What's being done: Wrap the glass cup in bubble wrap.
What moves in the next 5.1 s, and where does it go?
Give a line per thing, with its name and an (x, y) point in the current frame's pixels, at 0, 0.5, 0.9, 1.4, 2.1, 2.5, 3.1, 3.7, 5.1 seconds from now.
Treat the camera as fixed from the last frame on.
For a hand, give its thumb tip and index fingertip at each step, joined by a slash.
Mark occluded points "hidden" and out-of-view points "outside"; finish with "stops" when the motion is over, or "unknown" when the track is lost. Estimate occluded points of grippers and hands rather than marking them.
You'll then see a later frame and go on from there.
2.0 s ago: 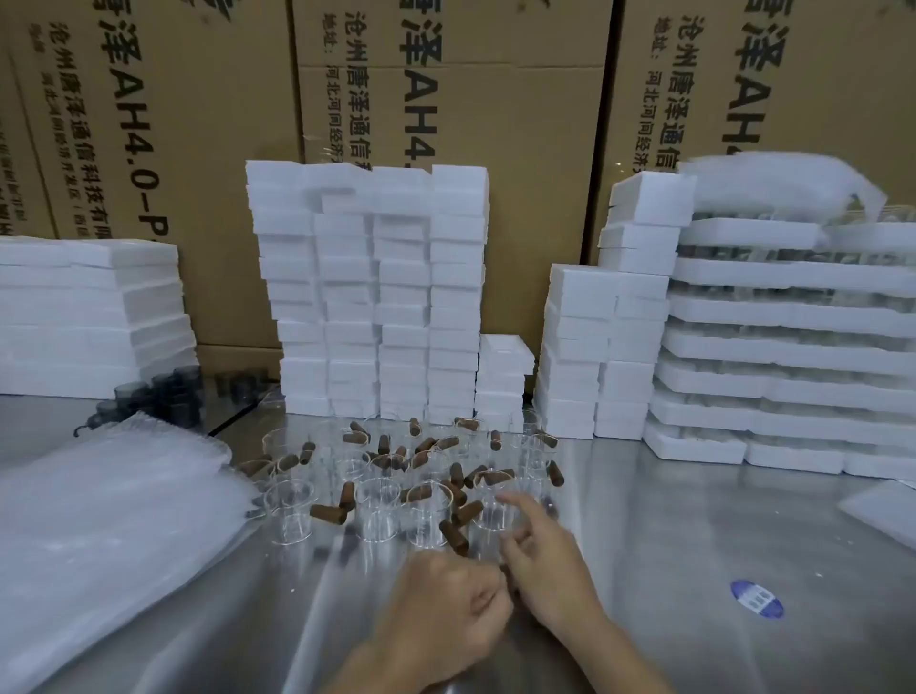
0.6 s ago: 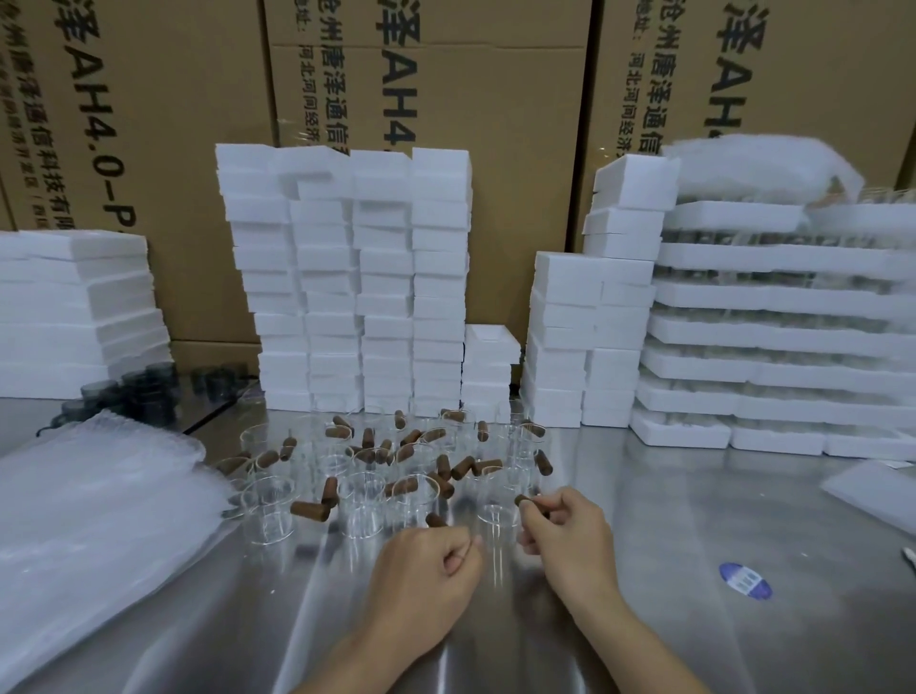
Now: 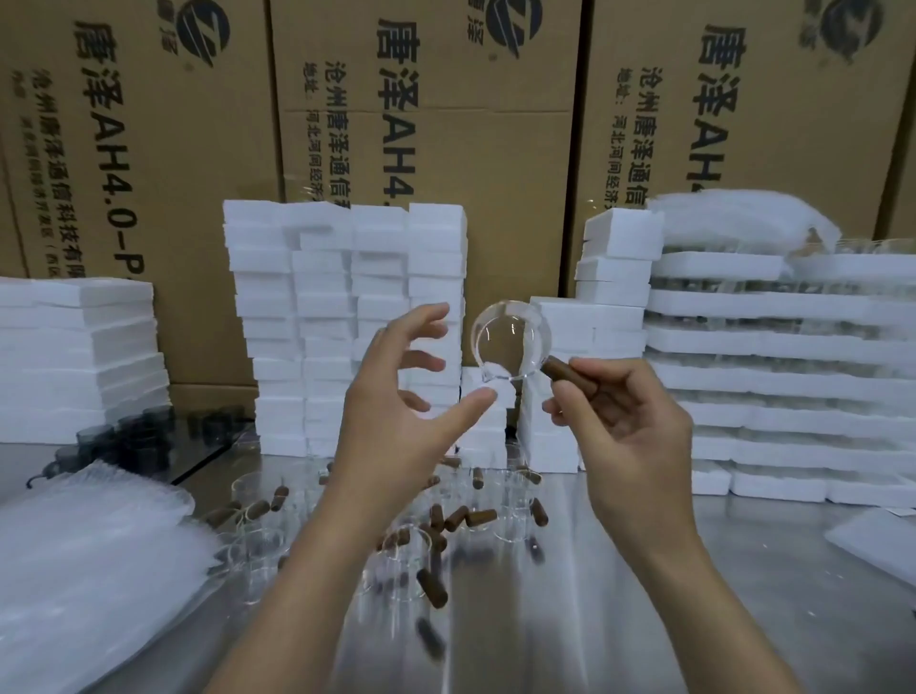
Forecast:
glass cup with wooden handle: (511, 341) (510, 349) (549, 331) (538, 352) (536, 398) (527, 377) (537, 381) (551, 392) (498, 398)
left hand: (490, 394)/(451, 315) (531, 392)/(503, 306) (567, 403)/(522, 277) (554, 404)/(516, 310) (546, 445)/(532, 347) (533, 418)/(515, 332) (530, 438)/(507, 299) (525, 437)/(530, 357) (520, 458)/(512, 372)
right hand: (562, 387)/(572, 370) (571, 382)/(585, 351) (650, 333)/(610, 348) (626, 353)/(602, 394) (589, 371)/(591, 382) (564, 420)/(575, 341) (564, 437)/(579, 364) (566, 436)/(572, 355) (556, 414)/(537, 436)

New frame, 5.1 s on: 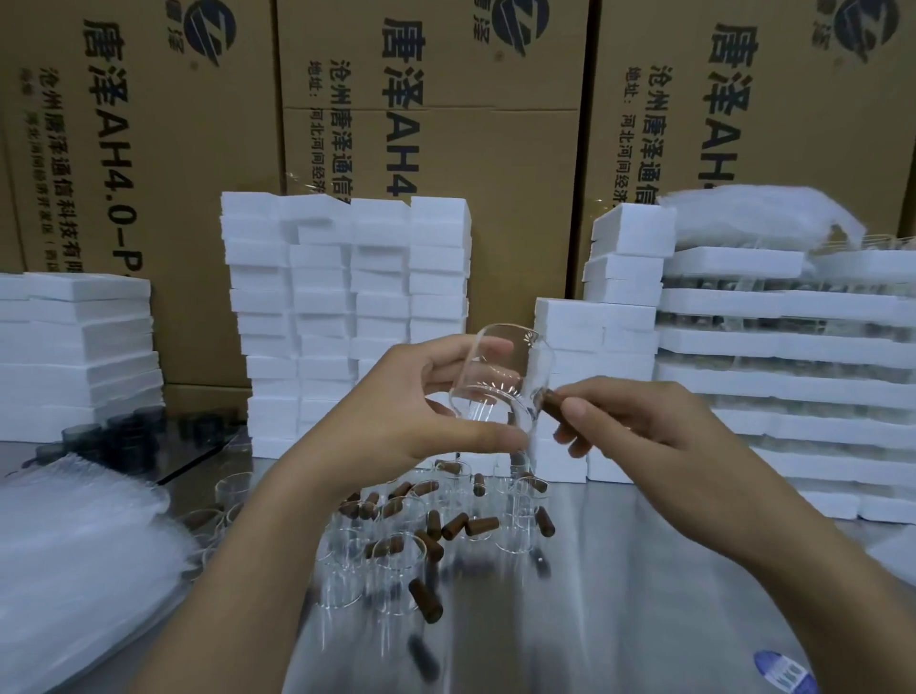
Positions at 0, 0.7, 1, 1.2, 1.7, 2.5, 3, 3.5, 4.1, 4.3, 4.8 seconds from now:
glass cup with wooden handle: (501, 379) (596, 522) (613, 528) (628, 537) (661, 528) (634, 502) (641, 498) (592, 535) (548, 649) (545, 627) (538, 573)
bubble wrap bag: hidden (67, 554) (80, 564) (71, 529) (525, 690) outside (515, 681) outside outside outside (539, 601)
left hand: (525, 444)/(517, 350) (128, 503)/(92, 521) (49, 531)/(58, 534) (51, 463)/(58, 483) (539, 573)/(541, 578) outside/(571, 667) (527, 598)/(537, 616) (525, 593)/(530, 599) (578, 645)/(582, 644) (587, 662)/(590, 654) outside
right hand: (566, 396)/(545, 423) (617, 574)/(585, 577) (631, 578)/(603, 580) (649, 592)/(623, 592) (669, 577)/(643, 583) (642, 546)/(637, 548) (670, 526)/(667, 528) (642, 560)/(626, 579) (575, 632)/(577, 668) (578, 679)/outside (601, 675)/outside

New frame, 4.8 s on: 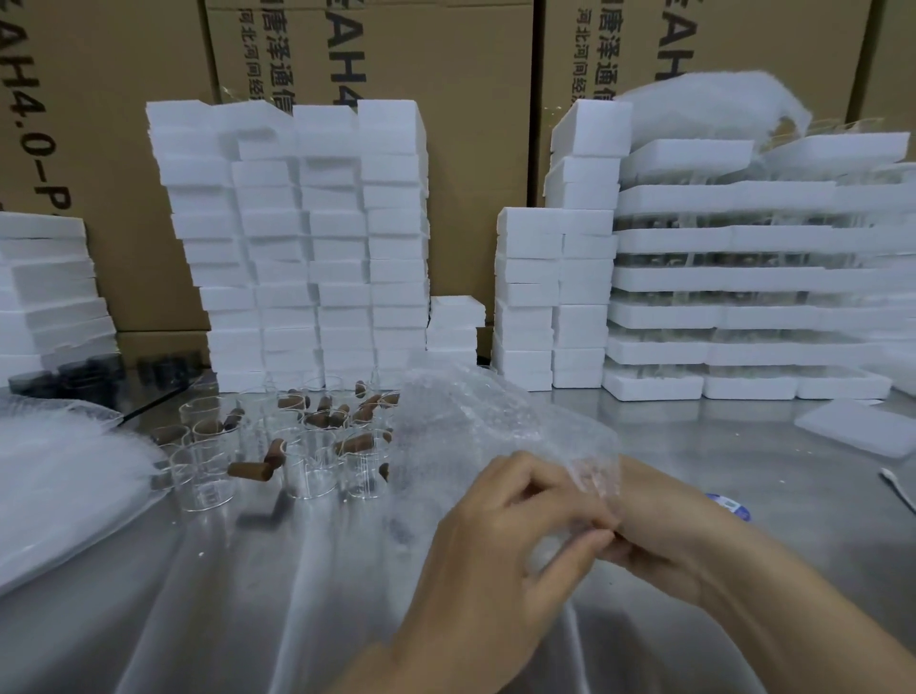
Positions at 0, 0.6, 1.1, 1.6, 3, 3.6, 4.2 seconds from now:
glass cup with wooden handle: (494, 426) hidden hidden hidden hidden (458, 453) (494, 474)
bubble wrap bag: (494, 444) hidden hidden hidden hidden (500, 463) (512, 466)

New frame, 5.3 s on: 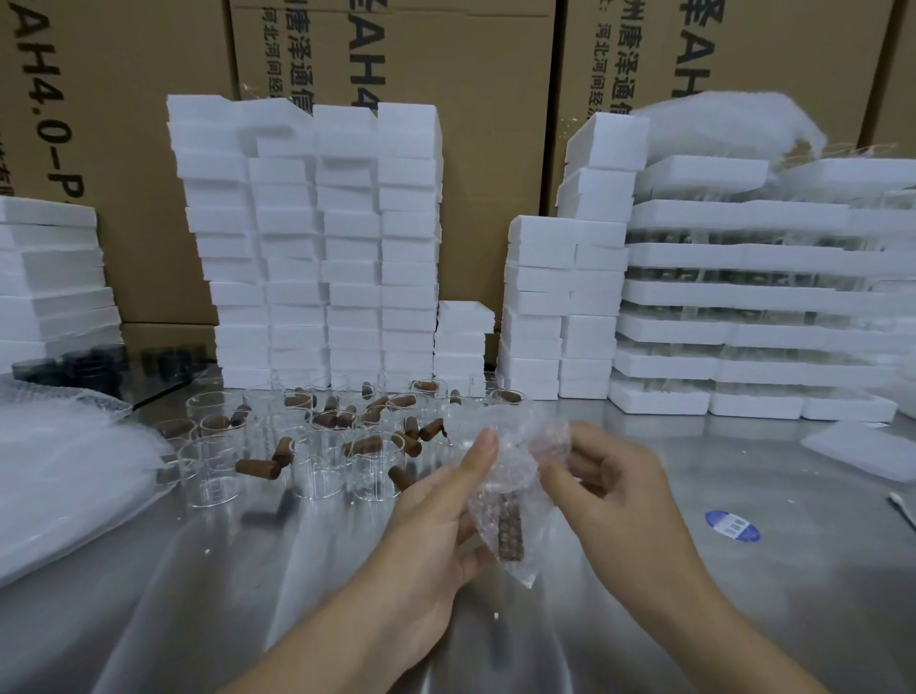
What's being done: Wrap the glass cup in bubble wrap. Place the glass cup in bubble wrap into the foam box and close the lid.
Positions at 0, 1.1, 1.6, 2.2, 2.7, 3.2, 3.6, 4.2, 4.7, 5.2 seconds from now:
glass cup with wooden handle: (504, 479) (534, 494) hidden hidden hidden hidden (524, 499) (457, 390) (491, 446) (488, 480)
bubble wrap bag: (511, 486) (535, 481) hidden hidden hidden hidden (524, 509) (467, 389) (497, 449) (495, 480)
white foam box base: (465, 316) (465, 316) (465, 316) hidden hidden hidden (628, 414) (577, 408) (522, 507) (533, 511)
white foam box lid: (459, 343) (459, 343) (459, 343) hidden hidden hidden (616, 475) (627, 463) (638, 450) (638, 450)
left hand: (498, 439)/(522, 454) (584, 458)/(562, 494) unknown
right hand: (537, 459)/(516, 439) (562, 396)/(555, 396) unknown

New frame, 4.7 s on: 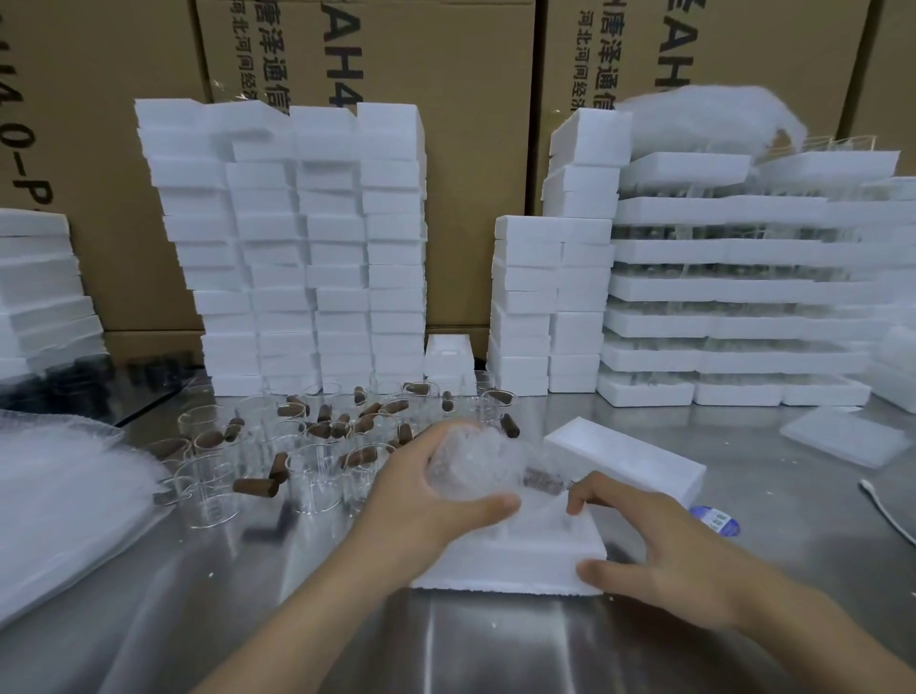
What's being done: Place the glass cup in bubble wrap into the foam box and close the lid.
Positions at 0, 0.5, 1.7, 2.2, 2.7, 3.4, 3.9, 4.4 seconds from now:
glass cup with wooden handle: (484, 465) (482, 494) (499, 511) (494, 519) (494, 519) hidden hidden hidden
bubble wrap bag: (490, 468) (489, 494) (503, 511) (499, 521) (499, 521) hidden hidden hidden
white foam box base: (515, 547) (526, 548) (527, 583) (527, 583) (527, 583) (527, 583) (531, 583) (532, 556)
white foam box lid: (625, 459) (625, 459) (617, 445) (527, 440) (513, 455) (520, 486) (525, 492) (535, 501)
left hand: (517, 503)/(487, 437) (497, 522)/(479, 449) (517, 489)/(513, 431) (467, 485)/(457, 405) (414, 416)/(428, 428) (451, 451)/(472, 446) (449, 454)/(432, 417) (453, 460)/(458, 424)
right hand: (582, 571)/(573, 505) (596, 577)/(580, 509) (649, 493)/(658, 471) (591, 498)/(594, 432) (607, 445)/(606, 431) (588, 468)/(608, 484) (589, 467)/(593, 452) (595, 461)/(593, 453)

